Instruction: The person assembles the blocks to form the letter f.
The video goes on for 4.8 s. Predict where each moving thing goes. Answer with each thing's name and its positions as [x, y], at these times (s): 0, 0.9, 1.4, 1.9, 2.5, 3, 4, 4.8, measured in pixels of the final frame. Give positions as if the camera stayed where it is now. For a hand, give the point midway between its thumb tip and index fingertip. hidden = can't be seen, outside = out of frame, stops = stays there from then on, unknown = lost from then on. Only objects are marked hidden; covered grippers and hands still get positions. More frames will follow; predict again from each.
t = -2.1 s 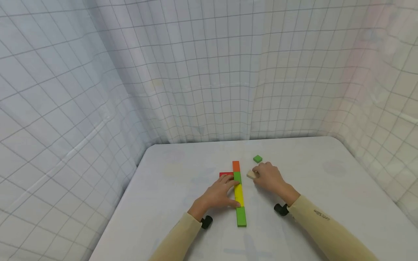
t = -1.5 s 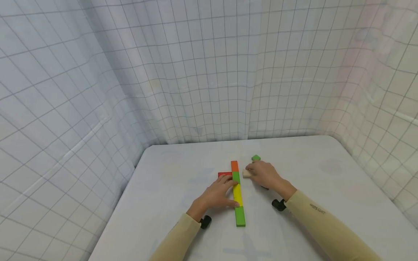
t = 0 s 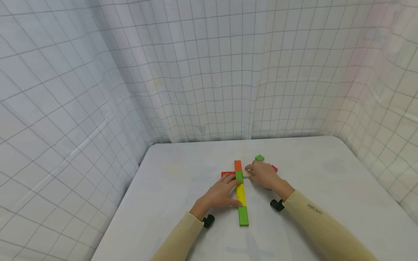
brown rectangular block: [270, 187] [270, 187] [271, 183] [271, 182] [270, 182] [268, 178] [261, 164] [254, 155]
right hand: [241, 173] [257, 173] [260, 178] [261, 181] [261, 181] [259, 177] [252, 161] [245, 152]

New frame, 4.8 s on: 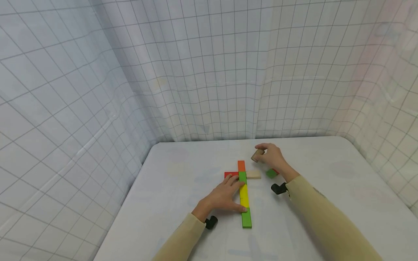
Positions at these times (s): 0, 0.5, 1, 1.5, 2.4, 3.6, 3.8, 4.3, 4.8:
brown rectangular block: [257, 155] [253, 153] [251, 154] [248, 153] [245, 155] stops
right hand: [248, 152] [244, 150] [242, 151] [241, 150] [238, 153] [247, 151] [252, 153] [257, 159] [257, 160]

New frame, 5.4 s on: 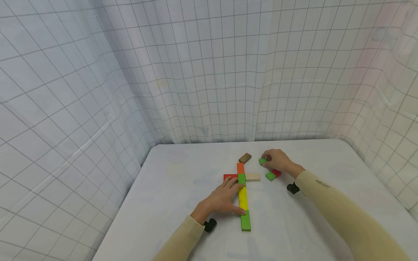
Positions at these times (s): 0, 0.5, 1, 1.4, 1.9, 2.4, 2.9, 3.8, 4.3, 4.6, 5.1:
small green square block: [263, 161] [261, 159] [258, 157] [257, 156] stops
right hand: [256, 162] [254, 160] [251, 158] [250, 156] [249, 155] [248, 155] [248, 155] [252, 153] [259, 154] [263, 156] [266, 162]

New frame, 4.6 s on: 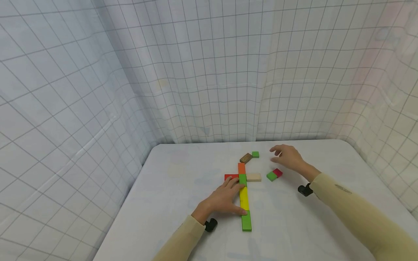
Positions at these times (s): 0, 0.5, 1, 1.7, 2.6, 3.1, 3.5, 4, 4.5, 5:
small green square block: [272, 176] [272, 176] [272, 176] [272, 175] [271, 175] [269, 172] [269, 168] [269, 162] [267, 158] [267, 156]
right hand: [264, 156] [267, 162] [264, 172] [262, 177] [261, 176] [260, 173] [260, 168] [260, 163] [259, 159] [258, 156]

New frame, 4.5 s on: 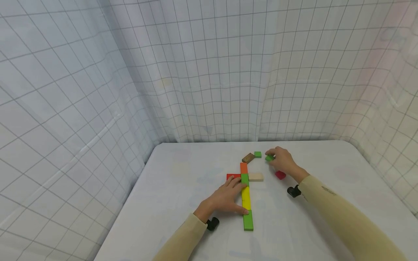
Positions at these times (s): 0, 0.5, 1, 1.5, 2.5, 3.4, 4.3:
right hand: [261, 158] [261, 156] [259, 157] [258, 157] [259, 156] [260, 167] [272, 176]

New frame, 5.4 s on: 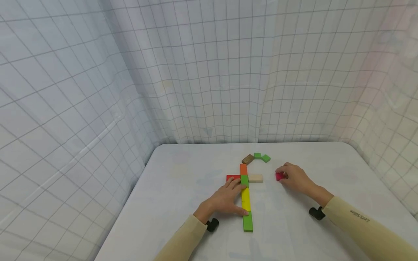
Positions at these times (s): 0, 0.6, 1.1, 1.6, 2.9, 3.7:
small crimson square block: [280, 176] [276, 173] [275, 169] [273, 166] [270, 164] [269, 164]
right hand: [271, 176] [267, 173] [266, 169] [265, 166] [262, 164] [262, 164]

